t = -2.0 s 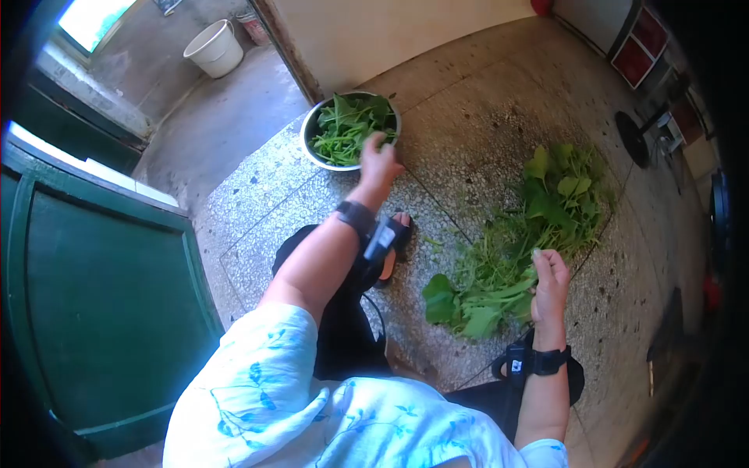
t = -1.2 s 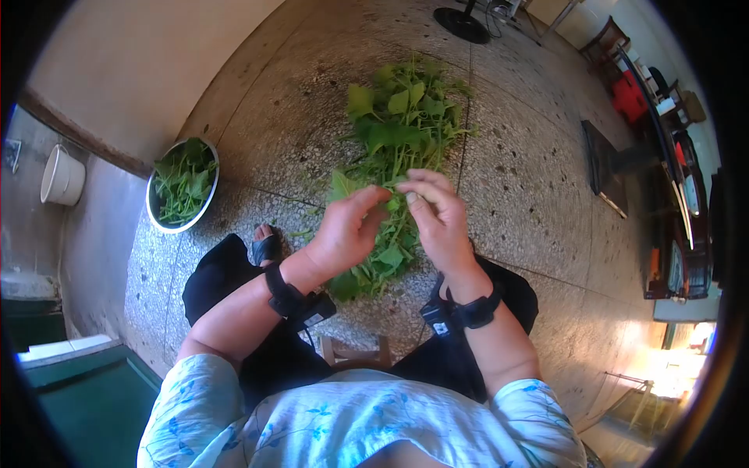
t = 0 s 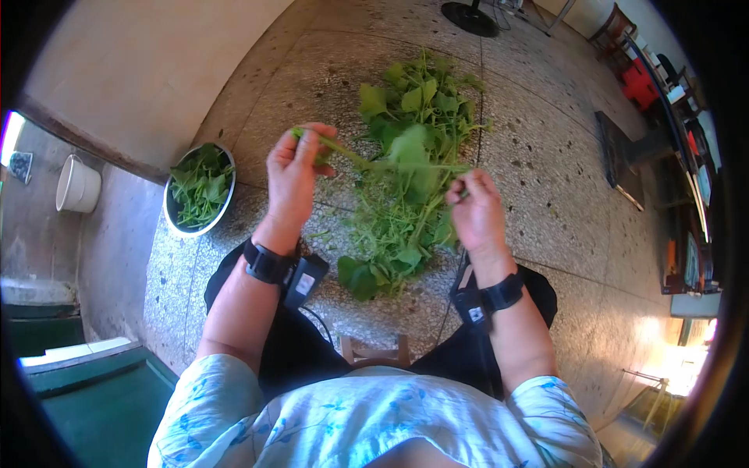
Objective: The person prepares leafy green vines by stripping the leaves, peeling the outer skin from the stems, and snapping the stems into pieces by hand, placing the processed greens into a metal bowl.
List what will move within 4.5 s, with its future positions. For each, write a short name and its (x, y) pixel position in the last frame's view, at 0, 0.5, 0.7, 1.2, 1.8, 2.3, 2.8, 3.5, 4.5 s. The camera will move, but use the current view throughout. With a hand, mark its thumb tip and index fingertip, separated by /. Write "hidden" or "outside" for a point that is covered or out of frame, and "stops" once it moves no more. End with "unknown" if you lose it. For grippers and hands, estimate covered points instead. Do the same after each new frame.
leafy green vine sprig: (365, 161) (268, 151) (271, 171) (361, 153) (392, 134) (348, 171) (341, 186) (387, 212) (346, 164)
thin strip of stem peel: (431, 167) (518, 199) (518, 204) hidden hidden hidden hidden hidden hidden
left hand: (314, 133)/(328, 130) (224, 132)/(229, 140) (229, 133)/(233, 143) (381, 201)/(386, 159) (402, 217)/(412, 161) (379, 205)/(400, 195) (384, 210)/(402, 194) (382, 184)/(387, 183) (292, 141)/(305, 140)
right hand: (473, 171)/(472, 174) (565, 177)/(561, 176) (585, 178)/(578, 174) (429, 185)/(415, 189) (410, 195)/(402, 196) (412, 219)/(408, 219) (415, 212)/(411, 212) (403, 201)/(403, 208) (483, 183)/(480, 189)

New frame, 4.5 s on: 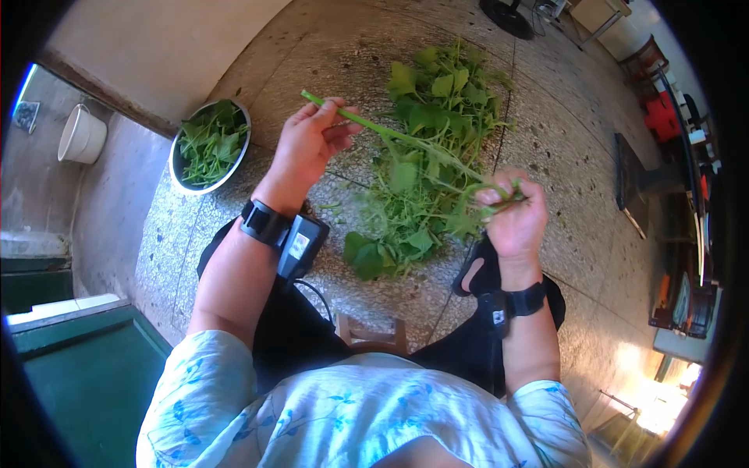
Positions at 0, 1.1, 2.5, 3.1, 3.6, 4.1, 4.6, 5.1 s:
leafy green vine sprig: (389, 136) (337, 128) (416, 182) (427, 190) (428, 201) (425, 203) (442, 202) (430, 221)
green stem piece: hidden hidden hidden hidden (416, 143) (393, 129) (413, 138) (431, 136)
left hand: (331, 103)/(343, 104) (277, 84)/(292, 79) (402, 123)/(409, 110) (433, 152)/(437, 151) (402, 117)/(414, 132) (379, 107)/(389, 115) (407, 133)/(403, 115) (417, 134)/(415, 110)
right hand: (523, 180)/(519, 186) (422, 186)/(409, 186) (415, 188)/(411, 185) (440, 164)/(427, 174) (443, 168)/(436, 187) (464, 173)/(459, 191) (503, 177)/(495, 198) (446, 157)/(442, 154)

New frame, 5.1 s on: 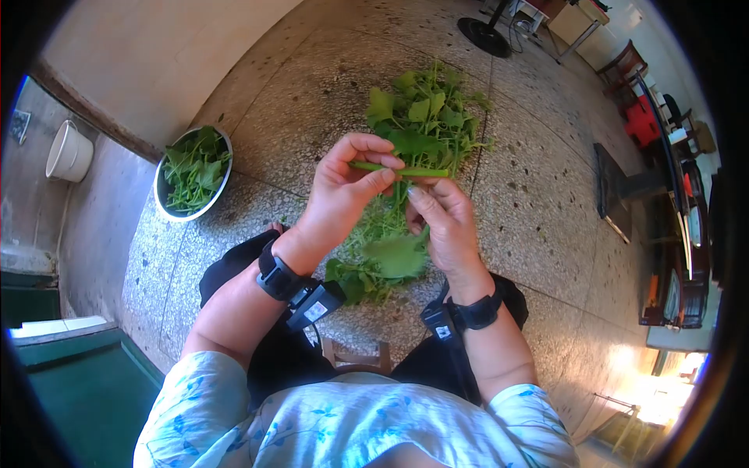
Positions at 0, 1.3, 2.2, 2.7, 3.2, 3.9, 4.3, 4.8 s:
leafy green vine sprig: (401, 252) (423, 261) (424, 260) (419, 268) (421, 264) (401, 207) (406, 184) (406, 191)
green stem piece: (400, 171) (408, 189) (394, 179) (400, 185) (240, 144) hidden hidden hidden
left hand: (387, 170)/(384, 146) (397, 205)/(393, 205) (389, 191)/(393, 190) (389, 206)/(388, 206) (251, 150)/(261, 152) (395, 219)/(399, 200) (384, 206)/(400, 193) (384, 210)/(397, 199)
right hand: (416, 190)/(412, 187) (412, 200)/(413, 204) (418, 199)/(411, 195) (400, 209)/(400, 212) (423, 190)/(421, 199) (446, 179)/(409, 172) (410, 208)/(407, 206) (404, 211)/(404, 216)

